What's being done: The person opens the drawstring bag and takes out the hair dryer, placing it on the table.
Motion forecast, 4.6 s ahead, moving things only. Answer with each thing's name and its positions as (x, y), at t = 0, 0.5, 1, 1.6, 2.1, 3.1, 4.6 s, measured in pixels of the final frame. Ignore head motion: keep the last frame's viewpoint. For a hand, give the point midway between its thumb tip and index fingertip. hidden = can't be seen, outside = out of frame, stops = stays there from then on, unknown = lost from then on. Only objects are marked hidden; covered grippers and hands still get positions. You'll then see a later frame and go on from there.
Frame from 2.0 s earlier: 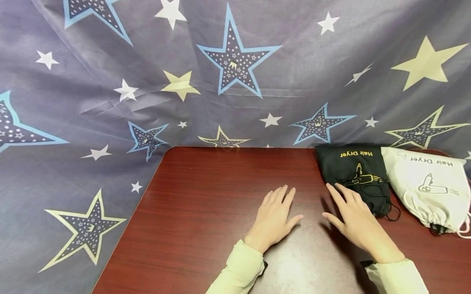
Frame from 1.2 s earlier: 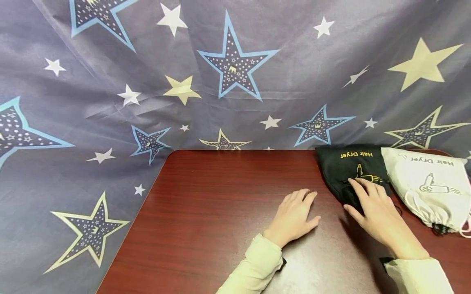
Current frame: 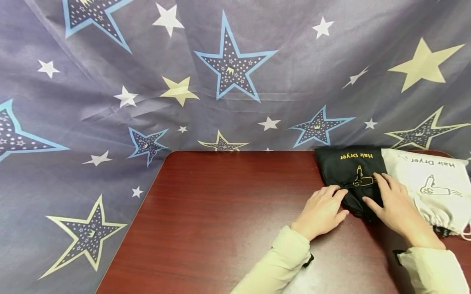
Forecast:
black drawstring bag with yellow print: (356, 179) (355, 179) (354, 179) (355, 179) (353, 180) (342, 181) (323, 182)
left hand: (339, 200) (347, 202) (350, 205) stops
right hand: (361, 184) (359, 186) (359, 186) (360, 187) (358, 187) (346, 190) (327, 192)

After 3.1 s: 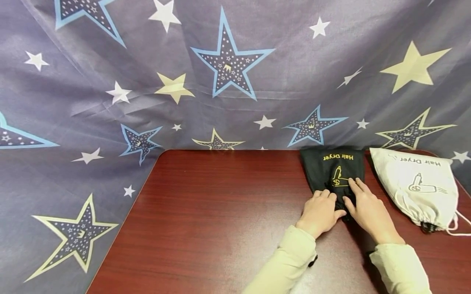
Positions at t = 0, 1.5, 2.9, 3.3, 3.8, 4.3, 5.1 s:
black drawstring bag with yellow print: (336, 179) (317, 180) (293, 181) (287, 182) (280, 183) (273, 184) (268, 187)
right hand: (339, 188) (321, 190) (294, 190) (288, 190) (280, 192) (274, 194) (267, 197)

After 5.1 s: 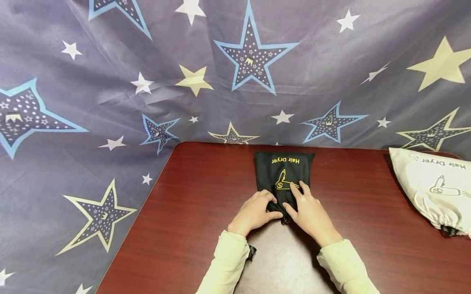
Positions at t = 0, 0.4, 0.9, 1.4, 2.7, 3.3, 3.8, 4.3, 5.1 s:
right hand: (282, 192) (289, 198) (292, 210) (291, 211) (294, 214) (297, 214) (296, 211) (299, 207) (297, 206)

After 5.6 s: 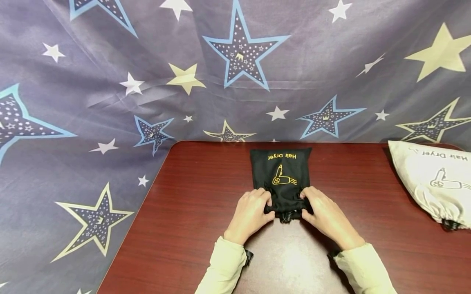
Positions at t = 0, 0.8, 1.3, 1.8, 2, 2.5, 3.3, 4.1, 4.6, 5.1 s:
left hand: (263, 208) (263, 205) (261, 206) (261, 205) (260, 205) (260, 205) (256, 203) (252, 202) stops
right hand: (297, 204) (298, 204) (299, 203) (299, 203) (298, 204) (298, 204) (305, 202) stops

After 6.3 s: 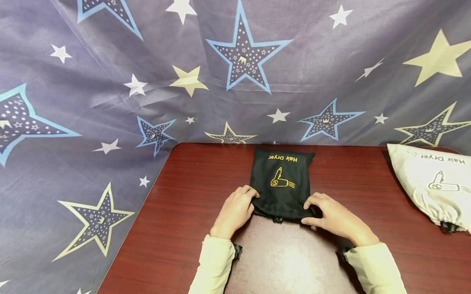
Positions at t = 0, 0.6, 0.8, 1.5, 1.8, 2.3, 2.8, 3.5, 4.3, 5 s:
left hand: (248, 199) (258, 195) (263, 195) (275, 203) (274, 204) (272, 202) (270, 200) (269, 199) (266, 199) (264, 198)
right hand: (297, 214) (298, 191) (296, 182) (290, 176) (290, 173) (289, 175) (293, 175) (299, 174) (302, 172) (306, 179)

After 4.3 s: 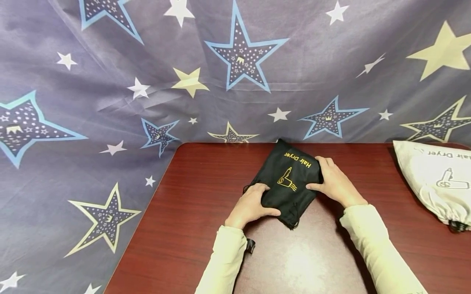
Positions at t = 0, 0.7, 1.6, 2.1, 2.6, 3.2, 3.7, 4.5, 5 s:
left hand: (268, 198) (266, 197) (266, 195) (267, 193) (266, 192) (254, 189) (247, 192) stops
right hand: (304, 171) (308, 178) (311, 186) (311, 189) (317, 193) (316, 196) (321, 195) (324, 197) (327, 196)

